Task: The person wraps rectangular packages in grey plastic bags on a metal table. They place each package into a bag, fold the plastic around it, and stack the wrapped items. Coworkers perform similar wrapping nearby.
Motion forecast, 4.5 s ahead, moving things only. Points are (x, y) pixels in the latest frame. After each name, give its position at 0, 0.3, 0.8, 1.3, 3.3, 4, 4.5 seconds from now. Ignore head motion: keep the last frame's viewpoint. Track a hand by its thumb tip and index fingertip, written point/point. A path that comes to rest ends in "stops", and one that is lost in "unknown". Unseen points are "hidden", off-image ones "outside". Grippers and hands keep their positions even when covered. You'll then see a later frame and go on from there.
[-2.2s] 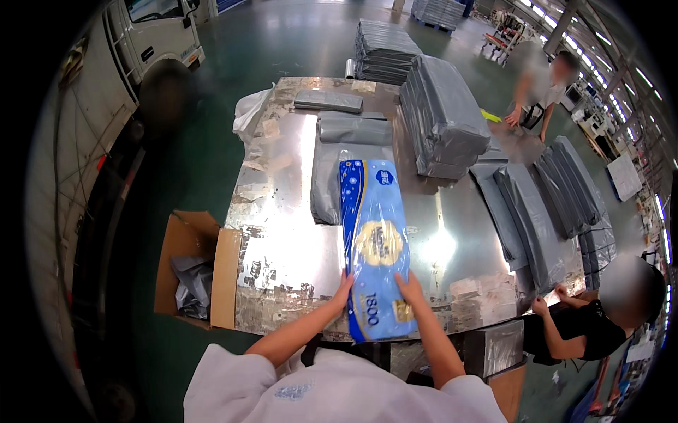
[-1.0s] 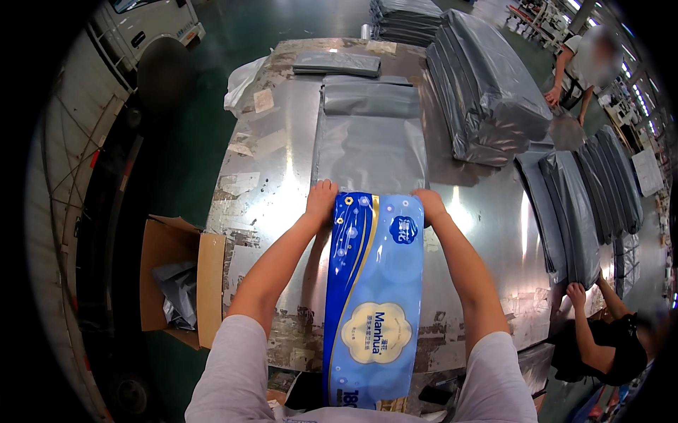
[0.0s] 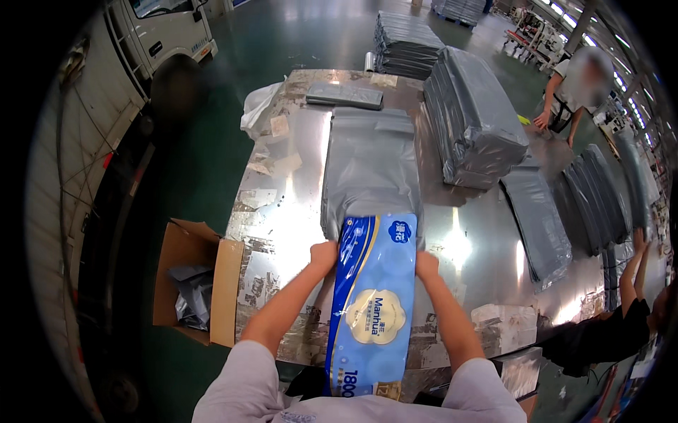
grey plastic mailer bag: (372, 172) (343, 157) (344, 160) (349, 163) (361, 227) (358, 223) (360, 206)
left hand: (335, 249)/(333, 251) (319, 253)/(318, 256) (316, 251)/(316, 253) (311, 249)/(310, 252) (218, 318)/(215, 316) (294, 312)/(306, 306) (314, 257)/(322, 258)
right hand: (414, 262)/(415, 263) (414, 282)/(419, 283) (392, 195)/(392, 193) (391, 233)/(395, 229) (399, 338)/(394, 338) (403, 320)/(396, 312) (390, 263)/(386, 262)

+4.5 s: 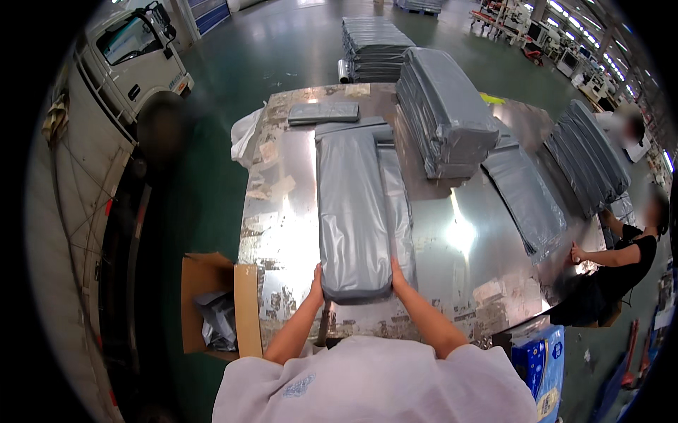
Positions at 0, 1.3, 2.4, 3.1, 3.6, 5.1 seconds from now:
grey plastic mailer bag: (354, 214) (459, 80) stops
blue tissue pack: (542, 375) (542, 375) (468, 254) (385, 237) (339, 282) (367, 301)
grey plastic mailer bag: (397, 211) (362, 215) (366, 187) (376, 198) stops
left hand: (321, 266)/(328, 266) (385, 258)/(387, 244) (372, 192)/(375, 174) (355, 243)/(366, 245) (308, 293)/(321, 292) (352, 316)/(329, 295)
right hand: (389, 260)/(386, 260) (475, 275)/(489, 260) (433, 243)/(435, 240) (422, 264)/(421, 261) (343, 336)/(364, 304) (393, 291)/(399, 278)

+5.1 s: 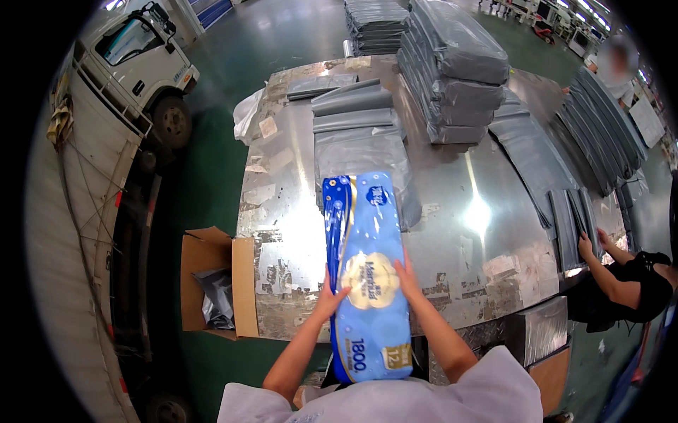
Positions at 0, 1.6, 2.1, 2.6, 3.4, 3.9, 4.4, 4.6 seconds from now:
blue tissue pack: (368, 275) (398, 292) (398, 292) (398, 292) hidden hidden hidden hidden
grey plastic mailer bag: (360, 153) (353, 169) (354, 174) (377, 232) (371, 234) (371, 235) (372, 231) (373, 228)
left hand: (349, 290)/(326, 267) (341, 215)/(341, 211) (341, 225)/(338, 222) (350, 314)/(349, 314) (367, 335)/(363, 334) (398, 338)/(396, 334) (412, 332)/(412, 327) (403, 330)/(400, 328)
right hand: (395, 263)/(402, 249) (416, 197)/(418, 196) (418, 221)/(420, 217) (436, 311)/(441, 308) (420, 329)/(425, 332) (423, 330)/(419, 332) (413, 330)/(406, 329) (411, 331)/(403, 326)

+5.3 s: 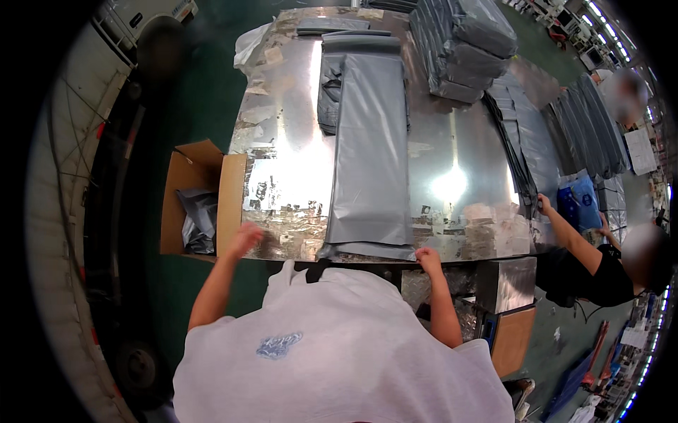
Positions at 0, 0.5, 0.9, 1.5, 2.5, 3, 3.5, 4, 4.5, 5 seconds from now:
grey plastic mailer bag: (372, 157) (369, 155) (368, 148) (364, 134) outside (484, 2) stops
blue tissue pack: hidden hidden hidden (597, 224) (597, 224) (597, 224) (548, 295) (466, 170) (451, 177) (394, 105)
left hand: (257, 234)/(258, 233) (247, 223)/(252, 208) (319, 239)/(330, 235) (322, 183)/(326, 186) outside (372, 165)/(373, 163) (346, 204)/(350, 203) (372, 191)/(374, 189) (428, 192)/(416, 185) (363, 103)/(363, 105)
right hand: (415, 253)/(415, 253) (432, 253)/(434, 241) (413, 243)/(399, 236) (397, 189)/(392, 191) (544, 23)/(530, 22) (485, 242)/(503, 222) (494, 266)/(495, 266) (469, 126)/(470, 126) (476, 204)/(465, 206) (429, 115)/(413, 117)

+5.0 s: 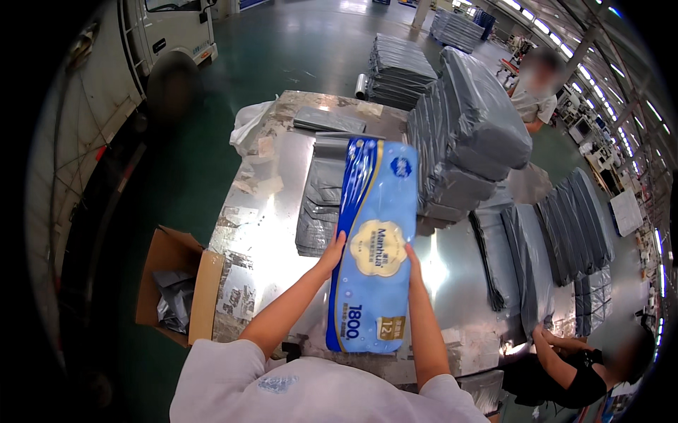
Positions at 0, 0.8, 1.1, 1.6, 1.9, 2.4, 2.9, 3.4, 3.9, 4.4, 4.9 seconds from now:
blue tissue pack: (373, 245) (360, 266) (360, 266) (360, 266) (360, 266) hidden hidden hidden hidden hidden hidden
grey plastic mailer bag: (331, 169) (353, 169) (358, 165) (358, 171) (356, 246) (352, 243) (346, 245) (353, 246) (348, 248) (351, 230) (361, 226)
left hand: (343, 236)/(345, 232) (328, 188)/(330, 179) (327, 184)/(326, 181) (321, 218)/(320, 221) (305, 327)/(303, 327) (292, 334)/(287, 341) (360, 341)/(360, 336) (198, 311)/(195, 307) (285, 311)/(307, 308) (297, 279)/(298, 287) (321, 267)/(325, 267)
right hand: (409, 250)/(393, 249) (385, 186)/(386, 185) (394, 194)/(394, 189) (389, 228)/(392, 230) (382, 333)/(386, 333) (375, 343)/(382, 349) (362, 342)/(357, 344) (372, 344)/(369, 348) (380, 335)/(361, 324) (380, 297)/(376, 304) (385, 280)/(376, 281)

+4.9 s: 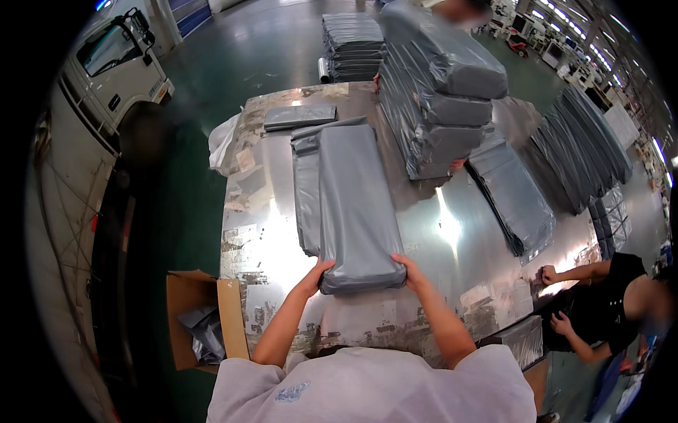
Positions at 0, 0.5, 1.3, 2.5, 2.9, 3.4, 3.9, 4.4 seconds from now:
grey plastic mailer bag: (358, 209) (405, 268) (407, 161) stops
grey plastic mailer bag: (306, 190) (306, 190) (306, 190) (344, 195) (342, 195) (334, 223) (339, 219) (342, 212)
left hand: (330, 262)/(335, 260) (376, 330)/(366, 305) (399, 289)/(399, 278) (309, 232)/(290, 230) (317, 236)/(314, 232) (297, 267)/(286, 255) (327, 276)/(331, 257) (337, 260)/(337, 241)
right hand: (396, 256)/(388, 259) (444, 330)/(428, 323) (467, 212)/(455, 213) (407, 368)/(404, 367) (391, 415)/(389, 416) (409, 348)/(408, 353) (510, 340)/(501, 341) (495, 328)/(496, 329)

